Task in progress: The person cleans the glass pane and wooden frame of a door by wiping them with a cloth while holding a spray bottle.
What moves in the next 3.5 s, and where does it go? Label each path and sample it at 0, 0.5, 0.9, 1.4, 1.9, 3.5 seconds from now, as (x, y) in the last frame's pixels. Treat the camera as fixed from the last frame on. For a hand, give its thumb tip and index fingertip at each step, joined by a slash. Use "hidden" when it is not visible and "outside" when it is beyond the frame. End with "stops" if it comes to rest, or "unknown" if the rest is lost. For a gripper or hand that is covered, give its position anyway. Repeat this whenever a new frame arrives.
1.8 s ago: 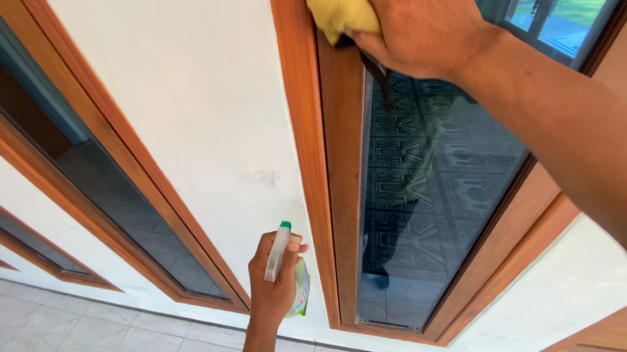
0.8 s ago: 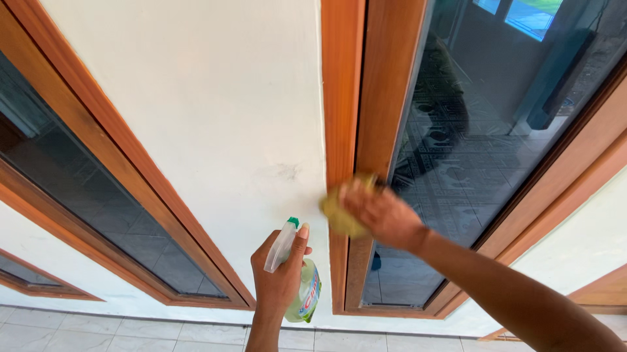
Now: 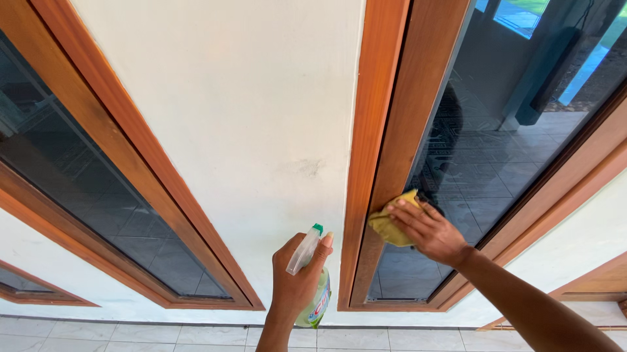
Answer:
yellow cloth: (395, 219) (389, 127) (388, 161) (426, 203) (484, 132) outside
Cling spray bottle: (312, 284) (359, 277) (383, 279) (393, 266) (411, 265) (405, 243)
left hand: (330, 237)/(327, 252) (368, 228)/(364, 248) (382, 229)/(378, 240) (402, 219)/(397, 236) (426, 219)/(415, 236) (428, 189)/(407, 191)
right hand: (404, 234)/(388, 214) (387, 173)/(383, 138) (403, 184)/(384, 160) (439, 215)/(429, 201) (465, 167)/(478, 132) outside

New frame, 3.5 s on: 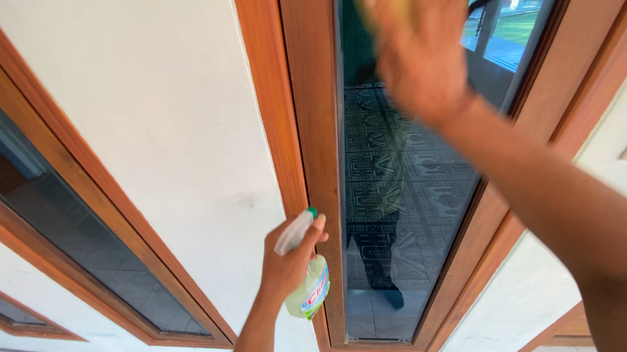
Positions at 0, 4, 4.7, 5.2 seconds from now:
yellow cloth: (392, 12) hidden hidden (486, 97)
Cling spray bottle: (306, 271) (284, 128) (330, 148) (328, 153)
left hand: (322, 221)/(318, 223) (300, 27)/(300, 58) (351, 57)/(352, 80) (349, 70)/(350, 91)

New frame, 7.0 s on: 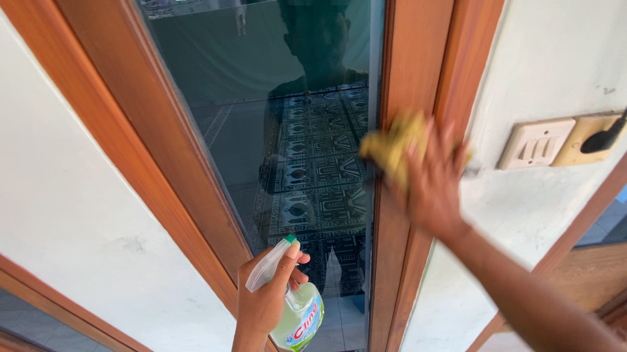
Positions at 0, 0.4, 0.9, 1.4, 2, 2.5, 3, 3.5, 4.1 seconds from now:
yellow cloth: (407, 150) (432, 103) (415, 157) (386, 245) (395, 184) (414, 161) (400, 257) (413, 248) (430, 242)
Cling spray bottle: (293, 300) (294, 288) (276, 282) (262, 282) (267, 282) (314, 293) (333, 314) (328, 296) (389, 283)
left hand: (293, 246)/(302, 252) (304, 237)/(313, 246) (293, 242)/(300, 253) (281, 246)/(287, 257) (286, 246)/(293, 258) (327, 248)/(328, 259) (341, 260)/(342, 278) (339, 245)/(341, 254) (406, 223)/(396, 242)
right hand: (386, 179)/(412, 146) (405, 135)/(427, 105) (396, 183)/(406, 156) (370, 255)/(390, 237) (380, 207)/(401, 183) (397, 187)/(411, 157) (412, 272)/(384, 259) (425, 258)/(398, 242) (453, 257)/(416, 249)

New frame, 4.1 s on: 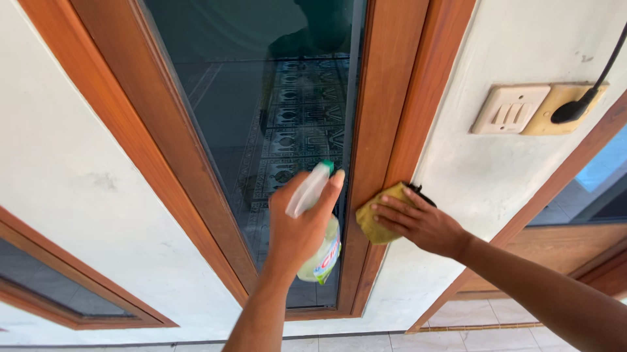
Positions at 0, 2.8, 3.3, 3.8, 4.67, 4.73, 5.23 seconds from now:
yellow cloth: (384, 213) (373, 55) hidden hidden (351, 167) (355, 138) hidden
Cling spray bottle: (318, 233) (274, 159) (269, 142) (263, 143) (266, 159) stops
left hand: (340, 178)/(332, 198) (292, 85)/(295, 96) (286, 67)/(291, 86) (275, 69)/(282, 87) (280, 98)/(287, 110) (281, 100)/(288, 112) (285, 100)/(293, 115)
right hand: (404, 229)/(370, 218) (379, 114)/(362, 39) unknown

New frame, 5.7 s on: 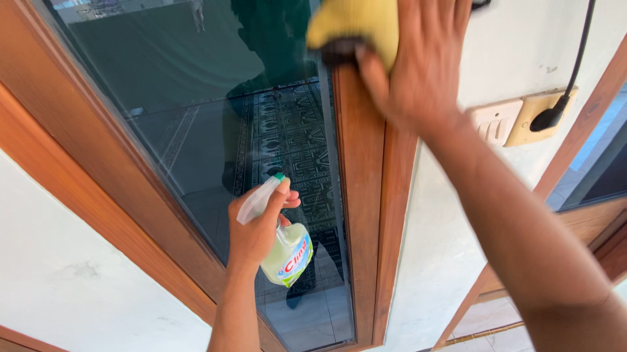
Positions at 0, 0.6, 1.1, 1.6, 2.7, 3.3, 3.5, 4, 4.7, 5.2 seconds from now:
yellow cloth: hidden (373, 237) (341, 111) (357, 228) (374, 201) (401, 174) (395, 242) (381, 146) (352, 168) (345, 259)
Cling spray bottle: (283, 238) (293, 258) (290, 259) (289, 263) (300, 331) (325, 343) outside outside outside outside
left hand: (286, 185)/(292, 187) (291, 215)/(298, 218) (289, 216)/(296, 218) (290, 220)/(297, 220) (300, 288)/(305, 290) (319, 301)/(324, 303) (329, 312)/(334, 313) (348, 313)/(351, 314) (317, 322)/(324, 324) (289, 314)/(297, 316)

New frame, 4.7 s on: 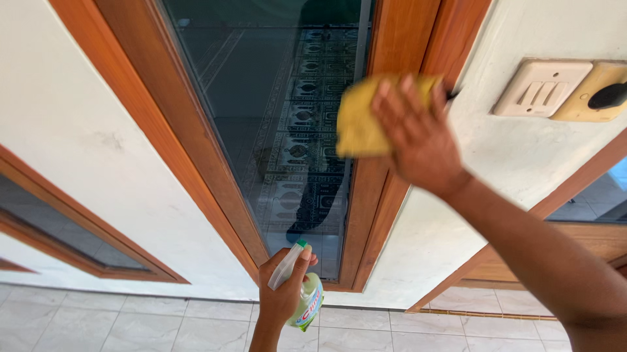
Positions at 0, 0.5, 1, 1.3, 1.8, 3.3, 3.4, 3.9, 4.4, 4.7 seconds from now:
yellow cloth: (382, 115) (350, 210) (357, 135) (351, 236) (366, 89) (364, 197) (359, 230) (358, 151) (362, 231) (397, 83)
Cling spray bottle: (303, 288) (272, 270) (266, 261) (269, 256) (274, 252) (301, 286) (293, 293) (282, 284) stops
left hand: (307, 250)/(313, 256) (283, 235)/(290, 242) (278, 224)/(286, 231) (281, 220)/(288, 228) (286, 217)/(293, 223) (317, 251)/(313, 265) (308, 256)/(305, 268) (292, 248)/(294, 257) (287, 249)/(289, 260) (292, 247)/(294, 256)
right hand: (380, 156)/(376, 111) (361, 224)/(340, 202) (355, 166)/(360, 127) (366, 244)/(342, 223) (355, 127)/(367, 78) (372, 213)/(354, 198) (372, 240)/(352, 228) (361, 186)/(350, 157) (377, 238)/(352, 228) (376, 125)/(384, 83)

